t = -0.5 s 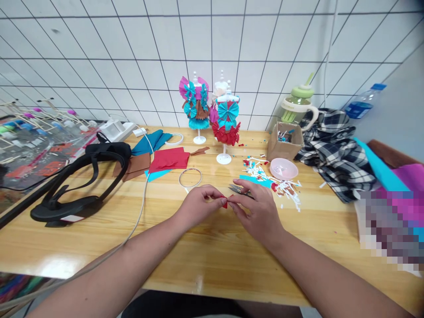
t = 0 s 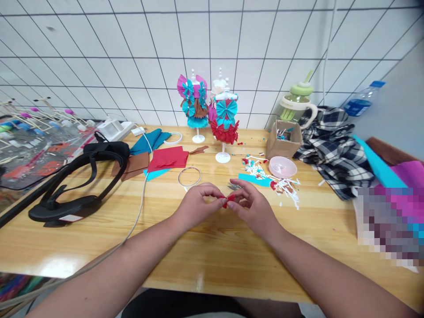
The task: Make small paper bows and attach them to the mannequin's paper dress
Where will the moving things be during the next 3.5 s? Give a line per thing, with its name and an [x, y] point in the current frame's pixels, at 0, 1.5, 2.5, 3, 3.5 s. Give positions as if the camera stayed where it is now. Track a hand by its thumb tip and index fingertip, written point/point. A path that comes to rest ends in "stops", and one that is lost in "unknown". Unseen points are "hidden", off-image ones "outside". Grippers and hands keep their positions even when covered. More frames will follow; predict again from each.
small red paper bow: [228, 201] [215, 141] [232, 138] [239, 135] [225, 150]
left hand: [227, 200]/[226, 204] [219, 140]/[217, 148] [217, 150]/[216, 147] [225, 152]/[224, 157] [215, 149]/[215, 151]
right hand: [229, 202]/[231, 181] [220, 146]/[221, 140] [238, 134]/[237, 140] [245, 131]/[244, 136] [231, 148]/[230, 150]

